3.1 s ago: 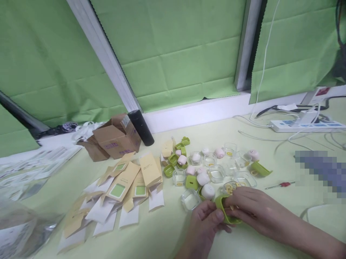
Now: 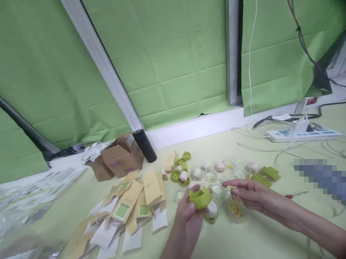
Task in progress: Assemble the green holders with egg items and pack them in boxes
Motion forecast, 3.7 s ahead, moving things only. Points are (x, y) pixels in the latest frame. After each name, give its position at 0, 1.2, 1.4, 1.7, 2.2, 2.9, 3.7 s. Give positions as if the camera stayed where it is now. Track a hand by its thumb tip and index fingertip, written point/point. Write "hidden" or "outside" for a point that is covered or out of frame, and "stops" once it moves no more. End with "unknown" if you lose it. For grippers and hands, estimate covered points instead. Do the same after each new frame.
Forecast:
green plastic holder: hidden (228, 225) (228, 232) (242, 245) (257, 153) (280, 165) (280, 165)
green plastic holder: (176, 176) (176, 176) (176, 176) (176, 176) (176, 176) (183, 176) (194, 176)
right hand: (232, 188)/(225, 188) (231, 226)/(230, 232) (234, 237)/(227, 233) outside/(224, 234) (254, 167)/(257, 157) (245, 166)/(243, 162) (234, 190)/(228, 184)

